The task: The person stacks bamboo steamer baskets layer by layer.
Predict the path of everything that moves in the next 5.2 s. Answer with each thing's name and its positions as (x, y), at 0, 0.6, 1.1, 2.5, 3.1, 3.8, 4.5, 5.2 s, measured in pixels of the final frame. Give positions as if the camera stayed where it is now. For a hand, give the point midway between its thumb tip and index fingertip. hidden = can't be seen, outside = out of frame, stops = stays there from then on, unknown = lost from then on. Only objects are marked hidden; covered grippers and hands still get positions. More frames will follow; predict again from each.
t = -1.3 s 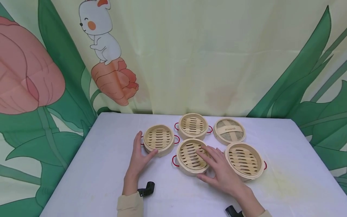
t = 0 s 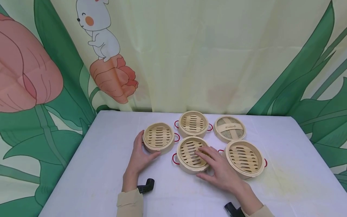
bamboo steamer basket with red handles: (193, 154) (193, 154) (193, 154) (190, 155) (191, 153) (191, 147) (184, 134) (174, 127)
right hand: (197, 165) (199, 164) (201, 167) (199, 170) (199, 167) (199, 164) (189, 150) (177, 141)

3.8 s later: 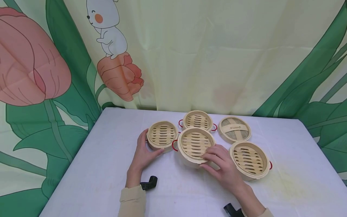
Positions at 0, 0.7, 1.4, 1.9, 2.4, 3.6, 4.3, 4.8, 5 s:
bamboo steamer basket with red handles: (196, 146) (189, 133) (178, 126) (175, 125) (171, 124) (162, 129) stops
right hand: (203, 163) (194, 149) (181, 140) (177, 139) (173, 139) (164, 141) (164, 142) (165, 141) (168, 138)

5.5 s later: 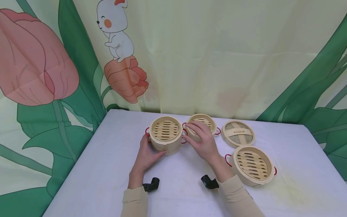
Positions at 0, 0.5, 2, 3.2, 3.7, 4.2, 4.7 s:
bamboo steamer basket with red handles: (201, 126) (201, 126) (201, 128) (200, 129) (202, 127) (204, 124) (205, 119)
right hand: (187, 132) (195, 130) (205, 135) (202, 138) (204, 136) (205, 134) (207, 130)

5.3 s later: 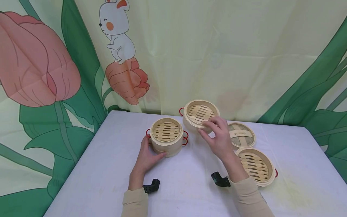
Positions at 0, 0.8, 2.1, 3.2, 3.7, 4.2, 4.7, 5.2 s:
bamboo steamer basket with red handles: (201, 116) (185, 117) (166, 122) stops
right hand: (203, 128) (187, 130) (168, 135) (168, 138) (167, 137) (173, 134) (183, 136) (195, 141)

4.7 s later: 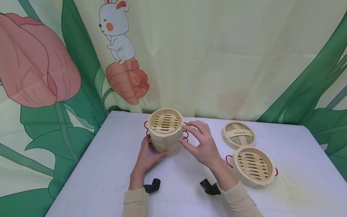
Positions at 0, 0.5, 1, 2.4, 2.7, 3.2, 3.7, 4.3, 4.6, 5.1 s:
right hand: (183, 135) (195, 140) (210, 145) (254, 161) (259, 166) (263, 175) (264, 183) (263, 185) (263, 184) (265, 181)

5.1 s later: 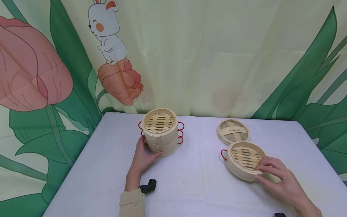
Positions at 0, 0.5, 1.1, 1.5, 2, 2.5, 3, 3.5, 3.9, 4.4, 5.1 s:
bamboo steamer basket with red handles: (246, 160) (248, 157) (242, 153) (238, 145) (234, 137) (228, 130) (221, 124) (213, 119) (207, 114) (202, 108) (182, 107)
right hand: (259, 176) (261, 176) (253, 171) (249, 163) (241, 154) (235, 146) (228, 139) (219, 134) (212, 129) (206, 122) (186, 118)

